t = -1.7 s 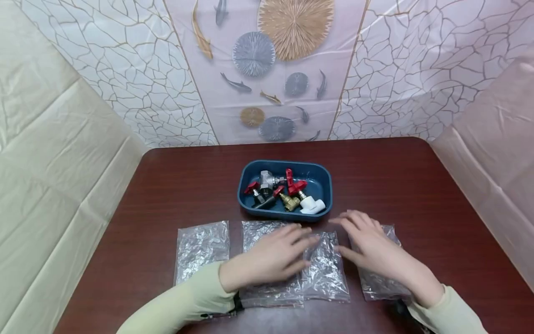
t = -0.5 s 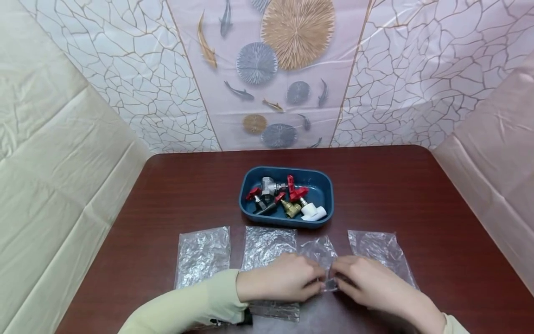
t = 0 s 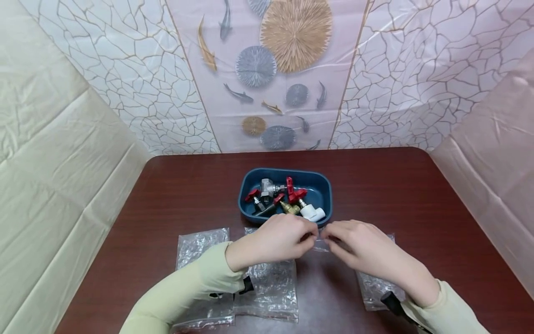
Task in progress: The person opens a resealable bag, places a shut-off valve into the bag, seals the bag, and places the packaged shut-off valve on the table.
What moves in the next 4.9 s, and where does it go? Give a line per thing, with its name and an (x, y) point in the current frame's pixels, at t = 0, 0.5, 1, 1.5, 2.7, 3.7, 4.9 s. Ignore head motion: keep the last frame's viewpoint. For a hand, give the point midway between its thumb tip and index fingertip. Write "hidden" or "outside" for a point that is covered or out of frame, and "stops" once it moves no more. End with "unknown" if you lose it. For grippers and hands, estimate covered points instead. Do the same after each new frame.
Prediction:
small clear resealable bag: (319, 244) (313, 238) (307, 235) (301, 237) (281, 235) (273, 231) (291, 240)
left hand: (321, 239) (314, 227) (310, 221) (304, 223) (274, 212) (264, 214) (283, 221)
right hand: (328, 242) (322, 231) (319, 230) (315, 233) (302, 242) (294, 208) (292, 213)

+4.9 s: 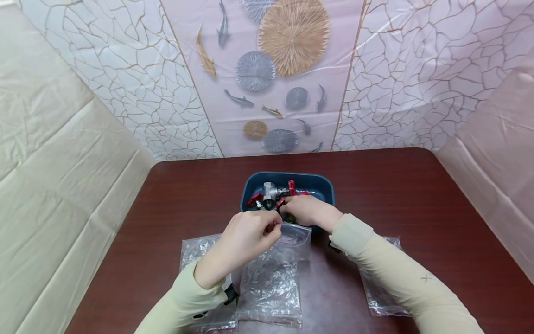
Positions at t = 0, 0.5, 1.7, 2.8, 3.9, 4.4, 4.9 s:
small clear resealable bag: (291, 244) (292, 248) (293, 248) (307, 251) (333, 244) (329, 245) (327, 255)
brass valve with red handwheel: (289, 212) (288, 213) (282, 203) (305, 184) (352, 225) (345, 238) (341, 251)
left hand: (284, 225) (285, 228) (287, 229) (303, 230) (332, 219) (335, 224) (336, 237)
right hand: (295, 216) (294, 218) (282, 207) (307, 181) (351, 223) (345, 236) (340, 248)

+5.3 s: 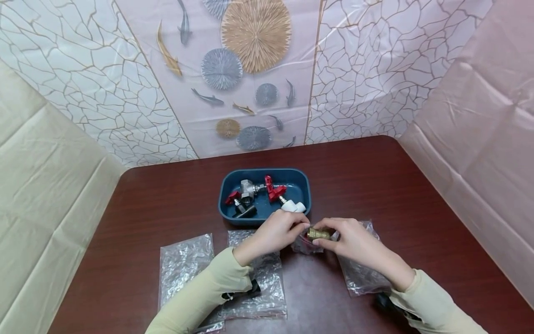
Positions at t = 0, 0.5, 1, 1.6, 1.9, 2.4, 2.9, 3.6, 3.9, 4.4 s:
small clear resealable bag: (307, 244) (311, 242) (311, 241) (310, 241) (312, 237) (313, 235) (312, 231) stops
left hand: (314, 225) (315, 225) (315, 225) (315, 223) (317, 221) (316, 217) (314, 214) (308, 219) (304, 217) (300, 217)
right hand: (317, 236) (327, 230) (325, 239) (326, 238) (331, 232) (332, 227) (330, 220) (331, 214) (332, 218) (337, 218)

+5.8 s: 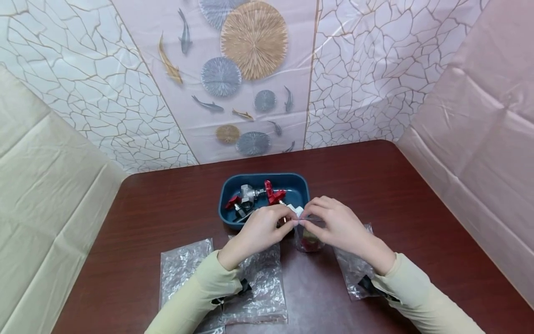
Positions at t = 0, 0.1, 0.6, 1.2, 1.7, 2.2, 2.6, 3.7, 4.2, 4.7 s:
left hand: (302, 221) (301, 220) (299, 222) (300, 223) (298, 222) (296, 222) (296, 222) (292, 219) (266, 223) (261, 256)
right hand: (305, 221) (304, 221) (302, 220) (307, 222) (321, 221) (332, 222) (334, 224) (344, 221) (350, 221) (309, 253)

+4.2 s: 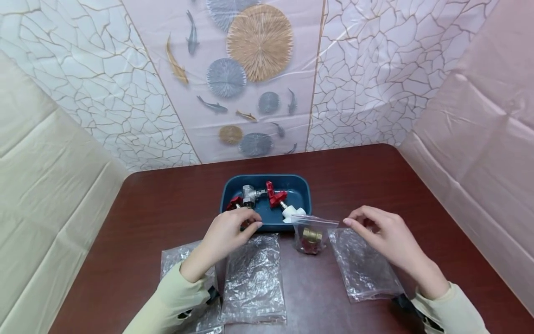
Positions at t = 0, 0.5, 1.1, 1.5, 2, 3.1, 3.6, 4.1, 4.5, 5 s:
large clear resealable bag: (255, 278) (255, 278) (255, 278) (254, 279) (248, 269) (251, 245) (251, 246) (247, 241) (247, 243) (249, 245)
left hand: (267, 224) (262, 256) (264, 312) (265, 315) (264, 296) (259, 230) (261, 229) (238, 214) (240, 219) (242, 224)
right hand: (351, 223) (310, 254) (279, 307) (281, 317) (283, 288) (272, 237) (271, 242) (275, 264) (276, 265) (290, 216)

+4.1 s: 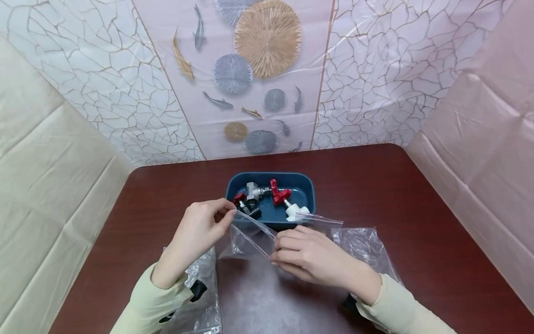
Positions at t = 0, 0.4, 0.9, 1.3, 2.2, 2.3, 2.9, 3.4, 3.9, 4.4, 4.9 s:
large clear resealable bag: (250, 238) (250, 241) (252, 243) (253, 243) (257, 245) stops
left hand: (241, 212) (243, 216) (246, 221) (247, 222) (252, 225) (252, 225) (253, 226) stops
right hand: (278, 262) (279, 263) (294, 215) (296, 203) (295, 216) (295, 216) (295, 216) (295, 212) (286, 200) stops

